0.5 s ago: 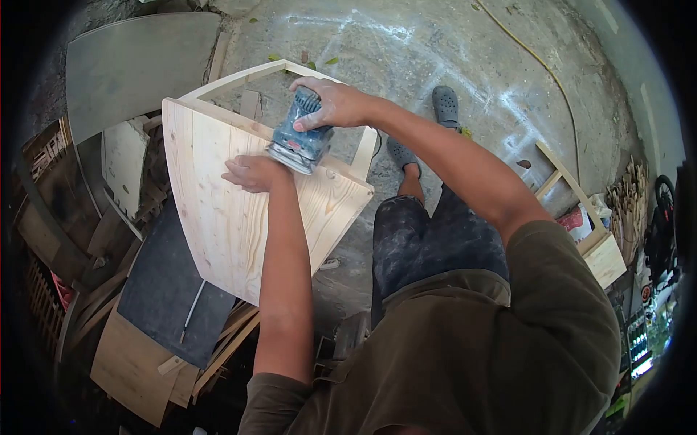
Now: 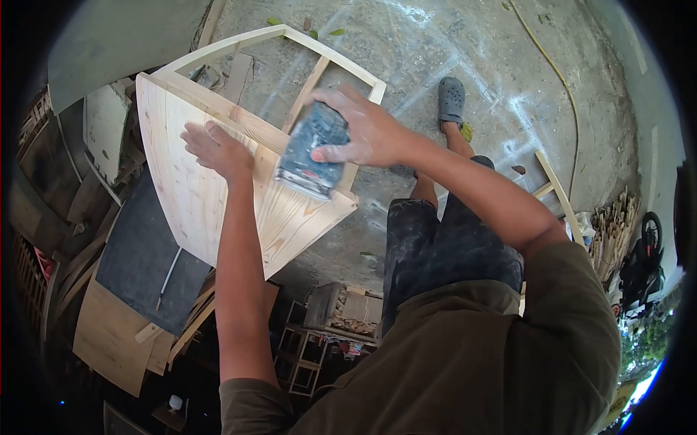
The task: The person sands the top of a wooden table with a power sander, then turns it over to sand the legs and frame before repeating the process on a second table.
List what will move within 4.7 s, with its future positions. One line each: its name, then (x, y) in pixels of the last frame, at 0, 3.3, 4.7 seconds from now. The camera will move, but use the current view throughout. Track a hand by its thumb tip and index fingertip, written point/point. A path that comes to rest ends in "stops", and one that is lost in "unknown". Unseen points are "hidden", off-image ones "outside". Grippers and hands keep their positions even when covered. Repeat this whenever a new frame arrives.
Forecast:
blue power sander: (314, 152) (250, 112) (179, 80)
left hand: (210, 123)/(188, 126) (88, 388)/(68, 363) (149, 98)/(133, 98)
right hand: (314, 161)/(312, 103) (222, 95)/(236, 55) (170, 78)/(189, 42)

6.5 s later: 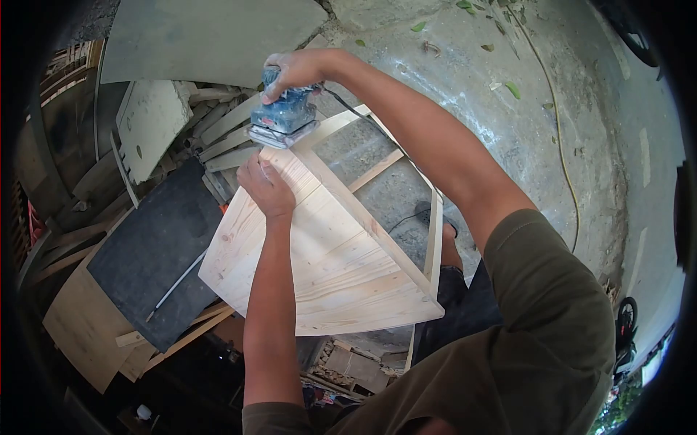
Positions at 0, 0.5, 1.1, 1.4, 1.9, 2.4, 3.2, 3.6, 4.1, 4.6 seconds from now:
blue power sander: (284, 110) (329, 233) (461, 305) (429, 261) (459, 275) (444, 278) (439, 273) (436, 276) (440, 268) (411, 243)
left hand: (266, 163)/(258, 152) (272, 160)/(269, 147) (359, 227)/(362, 221) (363, 226)/(364, 217) (356, 219)/(355, 206) stops
right hand: (266, 105)/(269, 73) (349, 238)/(322, 217) (467, 309)/(472, 275) (437, 270)/(438, 229) (465, 280)/(471, 251) (448, 282)/(454, 248) (446, 280)/(453, 242) (440, 281)/(449, 238) (446, 272)/(460, 237) (418, 251)/(425, 201)

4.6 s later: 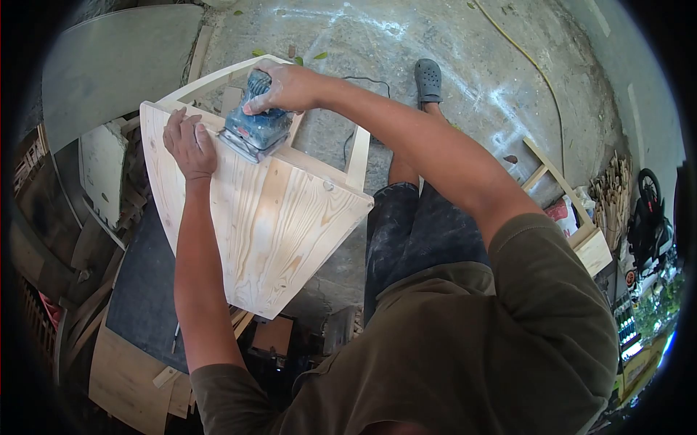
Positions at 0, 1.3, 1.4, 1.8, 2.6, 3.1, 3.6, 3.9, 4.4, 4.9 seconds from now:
blue power sander: (256, 120) (340, 212) (314, 213) (226, 215) (199, 182) (355, 278) (279, 280) (267, 281) (244, 297) (285, 330)
left hand: (201, 124)/(198, 115) (153, 120)/(141, 117) (154, 143)/(145, 142) (195, 216)/(184, 224) (350, 205)/(368, 190) (390, 256)/(394, 249) (485, 269)/(487, 261) (470, 249)/(470, 241) (418, 317)/(418, 314) (409, 287)/(414, 280)
right hand: (252, 117)/(260, 76) (352, 233)/(333, 198) (333, 234)/(300, 207) (245, 220)/(207, 210) (204, 187)/(161, 178) (354, 282)/(313, 282) (274, 290)/(261, 287) (262, 291)/(255, 289) (241, 303)/(241, 301) (286, 331)/(272, 330)

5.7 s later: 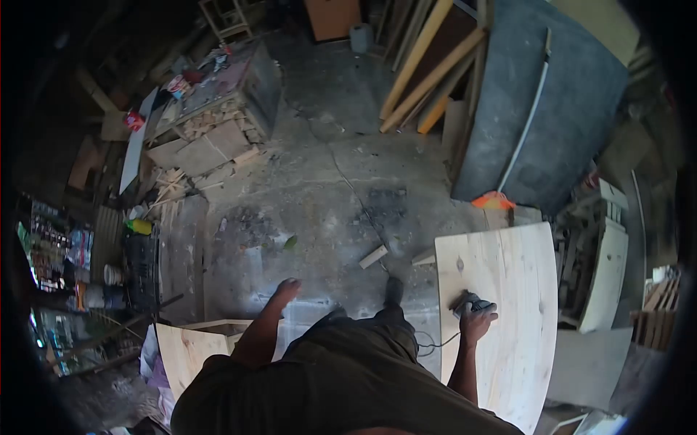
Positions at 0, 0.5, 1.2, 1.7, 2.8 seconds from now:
blue power sander: (469, 306) (407, 213) (228, 219) (167, 255) outside
knotty yellow pine table: (194, 350) (194, 350) (194, 350) (167, 404) outside
left hand: (298, 282)/(299, 286) (282, 337)/(289, 342) (205, 326)/(211, 321) (197, 365)/(201, 367) outside
right hand: (469, 302)/(489, 306) (402, 211)/(413, 189) (228, 224)/(230, 205) (166, 256)/(157, 254) unknown

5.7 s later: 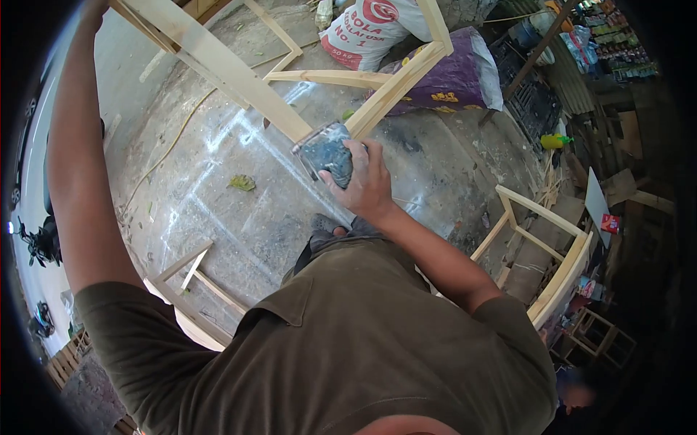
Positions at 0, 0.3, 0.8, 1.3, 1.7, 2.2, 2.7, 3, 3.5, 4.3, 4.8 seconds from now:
blue power sander: (328, 154) (341, 154) (456, 49) (419, 98) (470, 41) outside outside outside outside outside outside
knotty yellow pine table: (261, 49) (266, 42) (250, 42) (246, 27) (261, 5) outside outside outside outside outside (252, 13)
right hand: (327, 176)/(348, 141) (340, 172)/(360, 137) (452, 45)/(478, 41) (417, 116)/(439, 91) (466, 47)/(486, 34) outside unknown

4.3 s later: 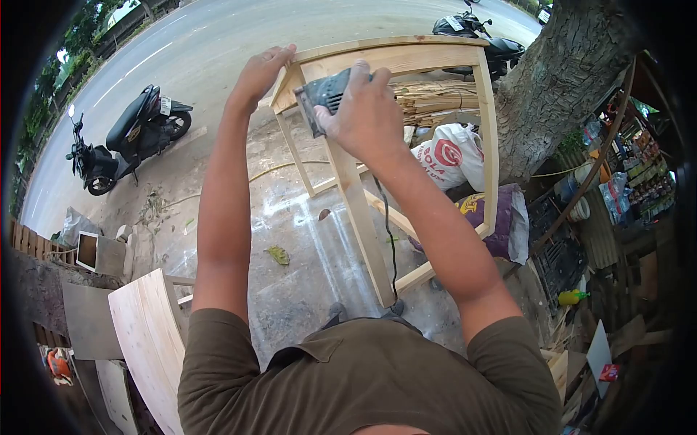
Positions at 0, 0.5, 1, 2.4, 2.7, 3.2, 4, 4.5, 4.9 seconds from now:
blue power sander: (327, 100) (343, 72) (328, 80) (379, 269) (350, 193) (351, 171) (473, 223) (498, 213) (481, 234)
knotty yellow pine table: (387, 136) (364, 139) (356, 141) (359, 146) (362, 135) (360, 144) (356, 153) (383, 150) (387, 161)
left hand: (290, 45)/(292, 59) (298, 47)/(290, 63) (295, 44)/(289, 59) (280, 17)/(265, 16) (298, 38)/(273, 27) (295, 30)/(259, 19) (296, 31)/(251, 24) (417, 256)/(403, 249) (420, 260)/(405, 260)
right hand: (319, 105)/(360, 66) (336, 77)/(383, 45) (323, 86)/(366, 45) (373, 284)/(398, 263) (345, 207)/(372, 175) (346, 186)/(372, 156) (470, 226)/(493, 216) (495, 217)/(514, 208) (479, 246)/(495, 229)

